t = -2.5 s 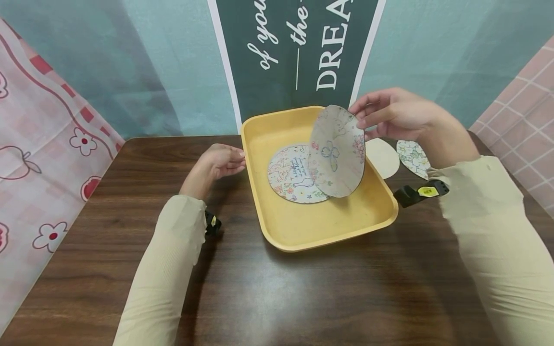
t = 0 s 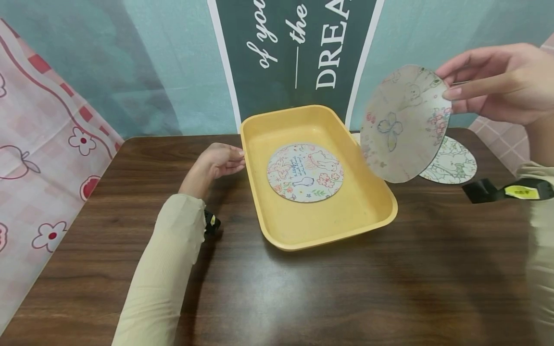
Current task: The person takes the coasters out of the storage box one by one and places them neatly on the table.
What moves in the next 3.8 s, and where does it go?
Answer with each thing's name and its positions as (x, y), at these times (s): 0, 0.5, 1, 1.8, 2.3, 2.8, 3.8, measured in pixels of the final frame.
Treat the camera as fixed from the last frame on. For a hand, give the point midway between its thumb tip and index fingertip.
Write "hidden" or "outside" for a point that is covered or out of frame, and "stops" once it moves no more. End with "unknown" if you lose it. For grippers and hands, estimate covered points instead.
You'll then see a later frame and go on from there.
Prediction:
pale round coaster with blue butterfly: (405, 125) (428, 123) (425, 143) (424, 160) (427, 174) (424, 186) (429, 206)
right hand: (452, 84) (481, 82) (477, 108) (472, 127) (472, 143) (470, 156) (476, 182)

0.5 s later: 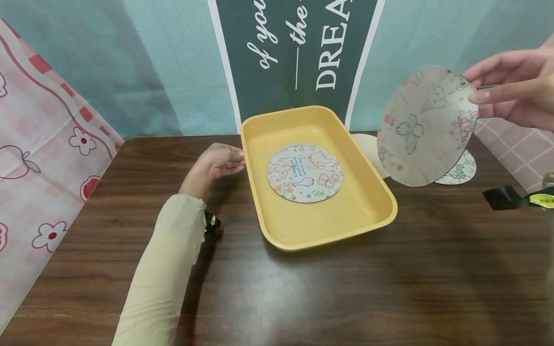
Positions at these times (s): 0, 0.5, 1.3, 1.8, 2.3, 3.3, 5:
pale round coaster with blue butterfly: (427, 126) (424, 146) (423, 162) (425, 177) (423, 188) (427, 207) (431, 218)
right hand: (480, 85) (476, 111) (470, 130) (471, 146) (468, 159) (474, 184) (488, 212)

